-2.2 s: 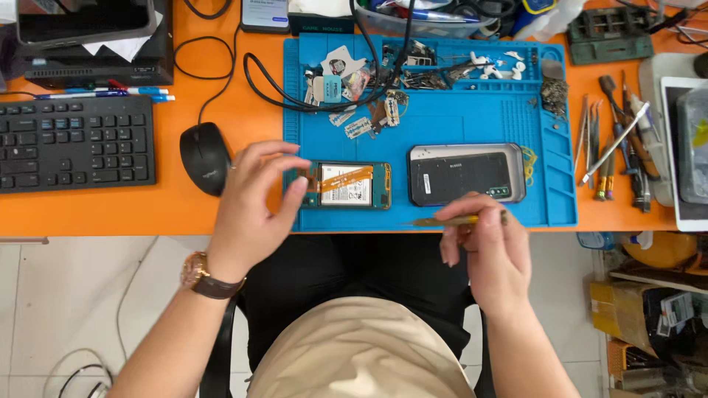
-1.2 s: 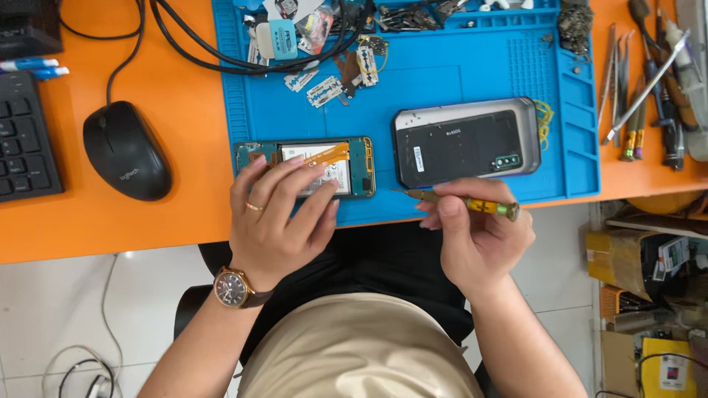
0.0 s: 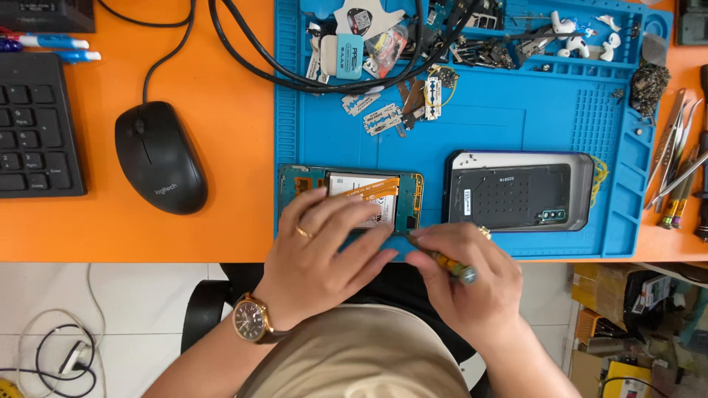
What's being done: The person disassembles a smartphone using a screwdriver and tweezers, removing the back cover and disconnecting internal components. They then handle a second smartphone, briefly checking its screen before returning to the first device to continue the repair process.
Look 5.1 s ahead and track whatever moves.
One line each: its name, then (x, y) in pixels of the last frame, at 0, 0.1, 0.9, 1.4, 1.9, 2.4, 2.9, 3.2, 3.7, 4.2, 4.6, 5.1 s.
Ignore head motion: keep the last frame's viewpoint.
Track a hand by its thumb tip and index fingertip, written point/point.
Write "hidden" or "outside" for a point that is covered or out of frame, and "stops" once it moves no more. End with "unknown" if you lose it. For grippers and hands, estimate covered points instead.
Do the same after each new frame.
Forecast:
yellow precision screwdriver: (440, 259) (427, 272) (415, 255) (407, 245) (398, 244) (403, 250) (418, 249) hidden hidden hidden hidden (427, 251)
left hand: (397, 246)/(386, 227) (395, 244)/(386, 220) (382, 232)/(377, 233) (386, 236)/(375, 237) (382, 238)/(377, 233) (369, 221)/(367, 243) (390, 231)/(380, 228) (397, 234)/(388, 232) (464, 175)/(461, 174) (471, 180)/(481, 160) (386, 258)/(390, 242) (401, 238)/(393, 241)
right hand: (414, 254)/(420, 242) (404, 264)/(410, 248) (435, 257)/(390, 238) (411, 261)/(413, 242) (395, 263)/(409, 248) (447, 255)/(413, 262) (427, 258)/(427, 252) (450, 262)/(449, 276) (423, 267)/(416, 267) (445, 271)/(435, 259) (437, 270)/(422, 262) (435, 273)/(422, 245)

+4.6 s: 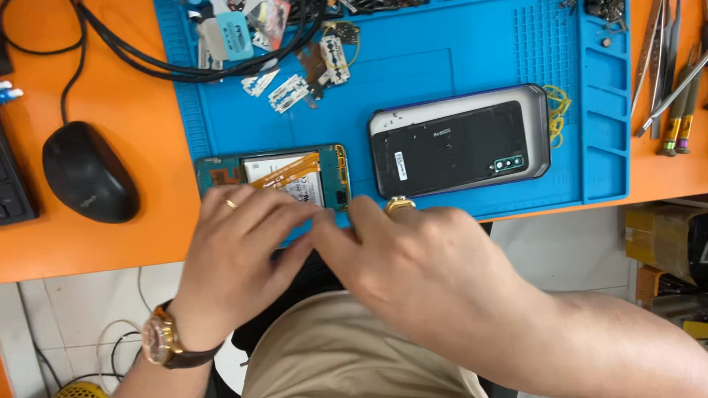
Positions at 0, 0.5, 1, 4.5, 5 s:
yellow precision screwdriver: hidden (353, 215) (515, 196) hidden hidden
left hand: (316, 228)/(316, 211) (338, 206)/(330, 211) (344, 190)/(343, 225) (171, 115)/(187, 99) (302, 197)/(303, 191)
right hand: (358, 233)/(338, 225) (365, 236)/(347, 209) (495, 185)/(507, 186) unknown

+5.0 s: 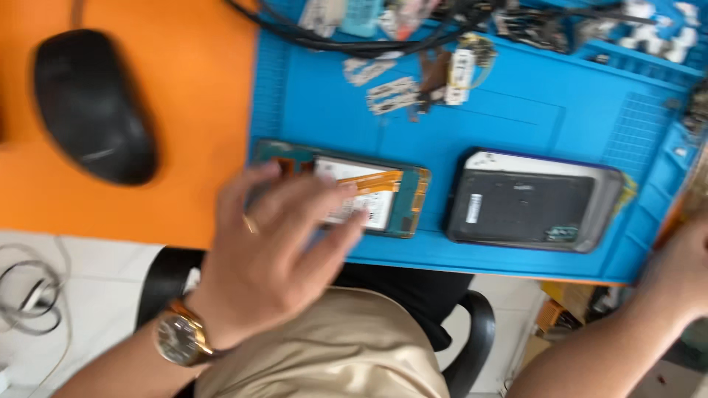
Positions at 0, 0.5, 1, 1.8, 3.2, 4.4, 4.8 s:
yellow precision screwdriver: hidden hidden hidden hidden (452, 255) (437, 250) (471, 245)
left hand: (352, 221)/(360, 216) (434, 284)/(452, 270) (383, 263)/(388, 236) (408, 286)/(413, 258) (389, 322)/(393, 298) stops
right hand: (707, 218)/(688, 246) outside outside outside (469, 259)/(475, 250) (451, 275)/(450, 257) (453, 269)/(469, 210)

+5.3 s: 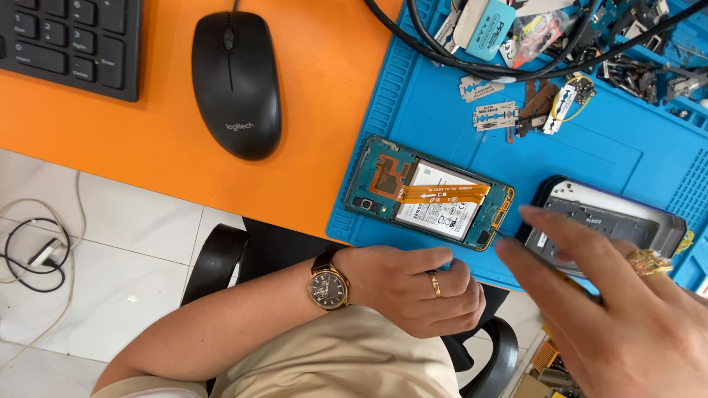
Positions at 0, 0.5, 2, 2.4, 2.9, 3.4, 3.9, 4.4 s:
teal smartphone with exposed battery: (429, 195) (429, 195) (370, 178) (374, 196) (464, 213) (523, 241) (645, 301) (528, 248)
yellow precision screwdriver: (559, 275) (522, 254) outside outside stops
left hand: (478, 312)/(475, 291) (487, 307)/(481, 297) (396, 219)/(444, 144) (425, 228)/(419, 201) (520, 236)/(509, 216) (639, 270)/(586, 214) outside (608, 113)/(675, 195)
right hand: (535, 290)/(507, 249) (521, 301)/(522, 242) outside outside outside outside outside/(641, 372) outside

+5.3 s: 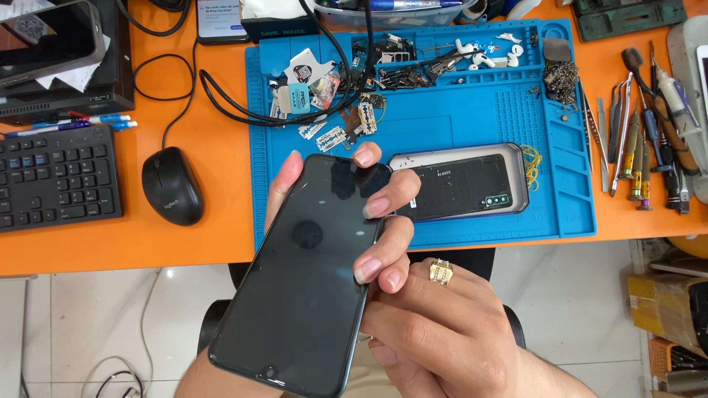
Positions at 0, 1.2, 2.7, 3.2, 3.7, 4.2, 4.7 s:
teal smartphone with exposed battery: (301, 276) (226, 278) (373, 261) (371, 225) (338, 200) (298, 201) (323, 194)
small translucent plastic bottle: hidden (547, 64) outside stops
teal SIM card tray: hidden hidden hidden (395, 270) (408, 240) (435, 178) (438, 182)
left hand: (300, 155)/(363, 172) (143, 184)/(228, 175) (320, 215)/(373, 200) (319, 144)/(381, 141) (281, 119)/(349, 108) (251, 131)/(291, 119) (283, 200)/(276, 150)
right hand: (385, 330)/(364, 325) (611, 18)/(599, 23) (392, 308)/(385, 310) (408, 267)/(400, 265) (426, 230)/(419, 230) (447, 182)/(452, 160) (397, 242)/(396, 223)

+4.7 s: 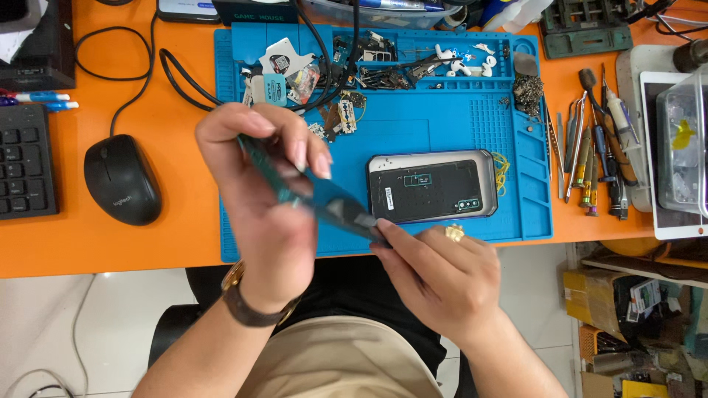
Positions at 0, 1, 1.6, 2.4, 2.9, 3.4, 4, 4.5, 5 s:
teal smartphone with exposed battery: (313, 193) (284, 215) (301, 174) (311, 203) (339, 201) (359, 241) (316, 227) (321, 221) (329, 224)
left hand: (288, 203)/(270, 144) (262, 220)/(257, 185) (313, 167)/(285, 129) (314, 234)/(321, 194) (377, 244)/(363, 176) (367, 246)/(353, 208) (363, 253)/(369, 249) (361, 237)/(377, 234) (363, 234)/(396, 232)
right hand: (381, 243)/(381, 224) (356, 237)/(350, 232) (356, 230)/(351, 227) (347, 227)/(347, 237) (378, 222)/(379, 213) (384, 279)/(385, 265) (380, 274)/(381, 276) (391, 260)/(387, 251) (402, 266)/(388, 249)

